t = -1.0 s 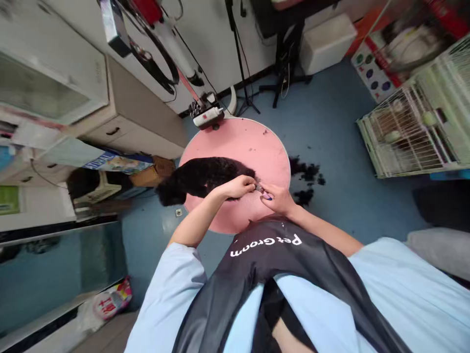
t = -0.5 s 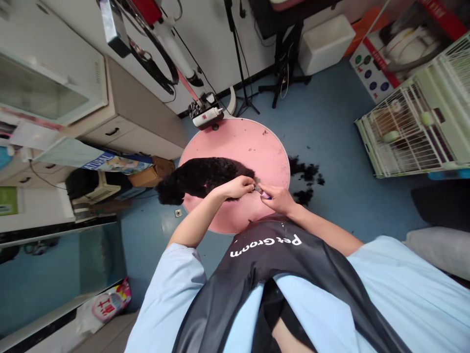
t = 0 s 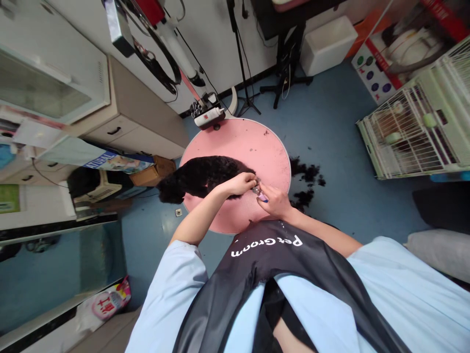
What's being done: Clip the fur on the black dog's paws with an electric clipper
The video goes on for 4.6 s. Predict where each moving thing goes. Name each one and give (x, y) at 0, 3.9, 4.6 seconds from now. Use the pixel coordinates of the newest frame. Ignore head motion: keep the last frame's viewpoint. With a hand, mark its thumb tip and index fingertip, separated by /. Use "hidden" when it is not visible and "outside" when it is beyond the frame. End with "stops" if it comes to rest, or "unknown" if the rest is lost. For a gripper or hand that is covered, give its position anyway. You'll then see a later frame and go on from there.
small black dog: (203, 176) (210, 166) (210, 166)
left hand: (254, 183)/(256, 187) (222, 198)/(239, 202) (261, 281)/(268, 275)
right hand: (259, 197)/(257, 182) (221, 237)/(229, 222) (269, 278)/(274, 261)

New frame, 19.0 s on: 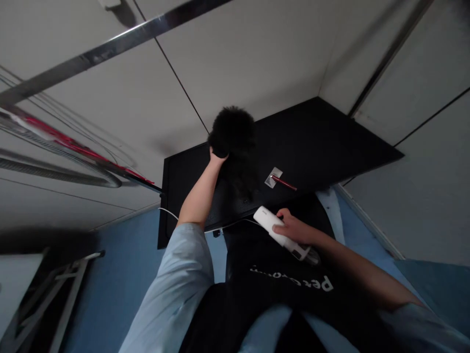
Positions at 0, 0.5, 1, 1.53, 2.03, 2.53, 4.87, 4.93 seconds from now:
small black dog: hidden (226, 165) (224, 158) (219, 155) (212, 157) (211, 158) hidden hidden
white hair dryer with hook: (279, 231) (285, 227) (283, 213) (284, 224) (285, 225) (286, 232) (305, 171) (305, 171)
right hand: (274, 226)/(278, 216) (286, 221)/(289, 213) (286, 214)/(287, 204) (280, 226)/(281, 214) (277, 232)/(281, 218) (278, 244)/(283, 236) unknown

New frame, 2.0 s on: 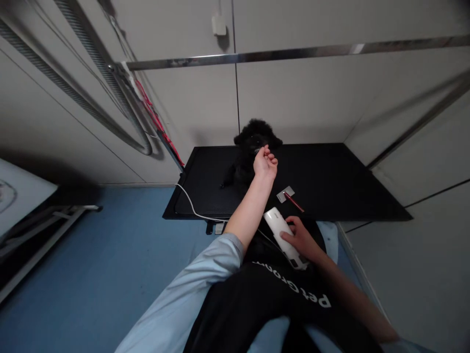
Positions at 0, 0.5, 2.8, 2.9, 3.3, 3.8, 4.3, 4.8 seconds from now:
small black dog: (253, 151) (251, 152) hidden hidden (259, 169) (255, 158) stops
white hair dryer with hook: (284, 237) (282, 245) (315, 199) stops
white and black electric clipper: hidden hidden hidden hidden outside (338, 204) (293, 205) (294, 202)
left hand: (265, 148)/(268, 146) (265, 156)/(268, 158) unknown
right hand: (284, 228)/(289, 220) (279, 243)/(284, 239) outside unknown

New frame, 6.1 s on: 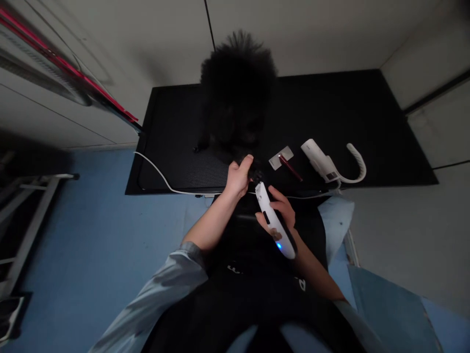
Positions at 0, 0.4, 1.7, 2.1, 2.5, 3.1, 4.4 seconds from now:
small black dog: (237, 96) (230, 97) (222, 99) stops
white and black electric clipper: (275, 220) (263, 218) (263, 218) (263, 219) (263, 220) (269, 221) (281, 221)
right hand: (259, 217)/(273, 210) (256, 214)/(259, 208) (249, 213)/(262, 203) (258, 212)/(257, 207) (261, 211)/(252, 209) (255, 215)/(264, 209) (262, 214)/(265, 202)

